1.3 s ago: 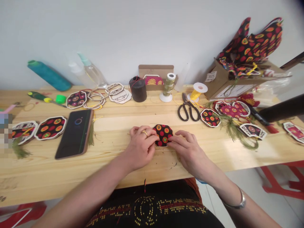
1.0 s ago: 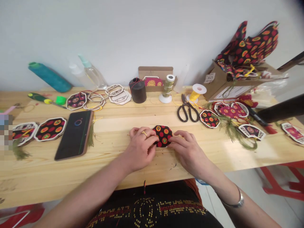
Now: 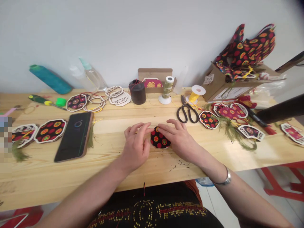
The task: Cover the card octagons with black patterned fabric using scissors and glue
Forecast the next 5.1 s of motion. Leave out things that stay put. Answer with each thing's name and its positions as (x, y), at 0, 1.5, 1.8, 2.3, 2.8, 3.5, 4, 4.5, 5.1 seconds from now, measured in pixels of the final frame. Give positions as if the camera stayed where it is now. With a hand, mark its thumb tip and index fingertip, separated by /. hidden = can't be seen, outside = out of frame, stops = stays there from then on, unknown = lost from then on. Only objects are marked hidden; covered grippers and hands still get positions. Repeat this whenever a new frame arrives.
left hand: (146, 138)/(154, 123) (151, 139)/(153, 124) (152, 141)/(155, 124) (147, 137)/(153, 124) (144, 133)/(148, 121) (153, 141)/(163, 136) (151, 145)/(165, 146) (158, 145)/(164, 137) (155, 142)/(159, 137)
right hand: (173, 136)/(158, 129) (184, 119)/(176, 116) (163, 137)/(160, 126) (170, 131)/(159, 126) (157, 117)/(157, 120) (188, 149)/(169, 135) (188, 150)/(170, 139) (175, 151)/(163, 144) (179, 141)/(165, 133)

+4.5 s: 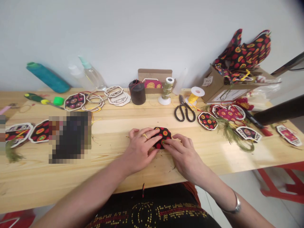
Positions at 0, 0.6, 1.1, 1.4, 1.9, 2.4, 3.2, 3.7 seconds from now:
card octagon with black patterned fabric: (161, 138) (161, 138) (160, 138) (160, 138) (157, 135) stops
olive green thread on white spool: (167, 91) (167, 91) (167, 91) (167, 91) (167, 91) (167, 91) (163, 89) (154, 89)
left hand: (157, 146)/(163, 138) (154, 143)/(158, 137) (146, 138)/(152, 126) (145, 134)/(148, 122) (145, 135)/(147, 122) (146, 134)/(147, 142) (148, 137)/(150, 144) (147, 136)/(149, 142)
right hand: (174, 152)/(162, 144) (178, 142)/(164, 133) (176, 140)/(163, 131) (163, 149)/(163, 125) (159, 146)/(157, 123) (168, 124)/(168, 129) (159, 94)/(162, 94) (151, 97)/(155, 92)

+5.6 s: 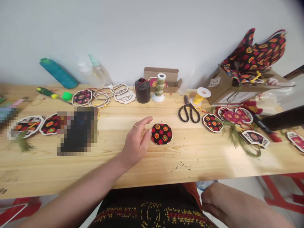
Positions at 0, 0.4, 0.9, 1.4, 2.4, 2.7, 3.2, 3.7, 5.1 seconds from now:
left hand: (150, 130)/(152, 118) (153, 124)/(153, 111) (151, 128)/(157, 117) (150, 129)/(156, 117) (151, 133)/(162, 123) (150, 134)/(163, 125) (152, 138)/(168, 130) (150, 135)/(163, 129) (144, 130)/(155, 118)
right hand: (202, 202)/(211, 214) (162, 130)/(160, 119) (173, 130)/(165, 128) (178, 128)/(170, 128) (184, 127)/(177, 132) (184, 128)/(178, 133) (180, 134)/(178, 142) (179, 136)/(176, 143) (179, 127)/(170, 129)

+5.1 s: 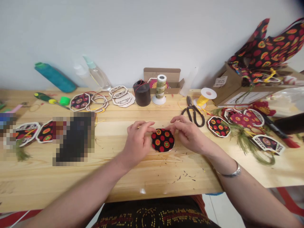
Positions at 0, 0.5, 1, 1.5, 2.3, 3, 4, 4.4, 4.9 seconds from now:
left hand: (145, 136)/(155, 123) (143, 136)/(155, 125) (143, 135)/(155, 126) (147, 133)/(153, 120) (151, 129)/(150, 118) (151, 127)/(152, 120) (149, 131)/(153, 121) (150, 134)/(157, 122) (152, 135)/(157, 123)
right hand: (182, 133)/(172, 135) (183, 133)/(175, 137) (185, 132)/(177, 138) (177, 137)/(172, 143) (168, 151)/(161, 122) (165, 151)/(161, 122) (181, 131)/(169, 132) (178, 136)/(170, 141) (176, 136)/(170, 141)

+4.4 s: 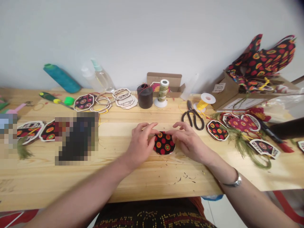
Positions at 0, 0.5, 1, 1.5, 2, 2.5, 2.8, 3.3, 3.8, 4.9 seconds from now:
left hand: (152, 135)/(159, 124) (154, 136)/(159, 125) (154, 137)/(161, 126) (154, 137)/(161, 125) (148, 135)/(155, 121) (154, 143)/(158, 123) (156, 145)/(159, 124) (159, 150)/(164, 128) (154, 148)/(163, 128) (154, 144)/(162, 125)
right hand: (179, 138)/(171, 142) (177, 138)/(171, 143) (178, 138)/(173, 145) (185, 135)/(170, 132) (189, 139)/(183, 147) (189, 144)/(188, 154) (190, 145)/(189, 155) (184, 151)/(186, 162) (182, 150)/(183, 161) (180, 140)/(176, 147)

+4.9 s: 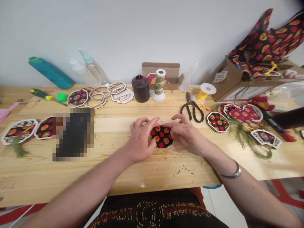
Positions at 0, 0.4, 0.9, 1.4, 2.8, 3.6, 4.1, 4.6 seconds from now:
left hand: (151, 138)/(159, 118) (149, 135)/(157, 118) (149, 135)/(157, 120) (152, 139)/(160, 120) (149, 133)/(158, 119) (144, 131)/(152, 118) stops
right hand: (178, 133)/(174, 141) (185, 129)/(179, 137) (187, 132)/(183, 140) (189, 135)/(186, 144) (177, 132)/(174, 139) (166, 148)/(167, 136) (207, 167)/(218, 175) (192, 148)/(186, 152)

